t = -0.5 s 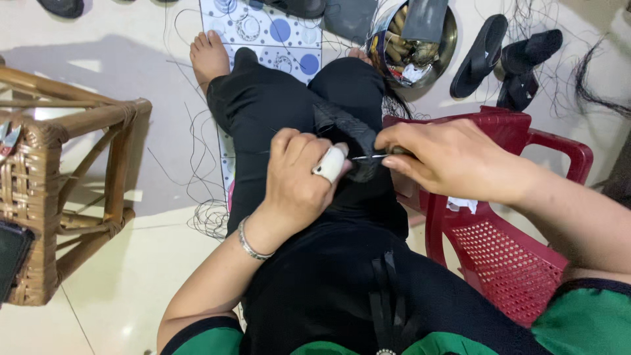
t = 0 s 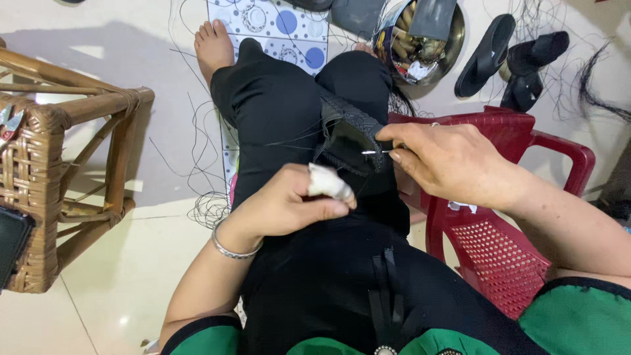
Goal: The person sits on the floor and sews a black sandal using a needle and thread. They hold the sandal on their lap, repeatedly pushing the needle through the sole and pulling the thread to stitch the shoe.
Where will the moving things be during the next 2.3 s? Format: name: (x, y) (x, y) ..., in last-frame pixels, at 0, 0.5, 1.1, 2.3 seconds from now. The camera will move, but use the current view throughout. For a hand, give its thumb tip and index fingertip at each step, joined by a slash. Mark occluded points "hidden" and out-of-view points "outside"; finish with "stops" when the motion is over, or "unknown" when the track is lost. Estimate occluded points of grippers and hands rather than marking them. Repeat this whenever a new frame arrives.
sewing awl needle: (383, 152) (382, 154) (451, 179) (520, 52)
black sewing thread: (325, 158) (314, 143) (352, 157) (365, 157)
left hand: (345, 209)/(350, 202) (373, 172)/(376, 140) (338, 140)/(342, 119) (323, 178)/(333, 187)
right hand: (397, 155)/(384, 133) (404, 162)/(390, 147) (419, 178)/(421, 195) (509, 64)/(524, 43)

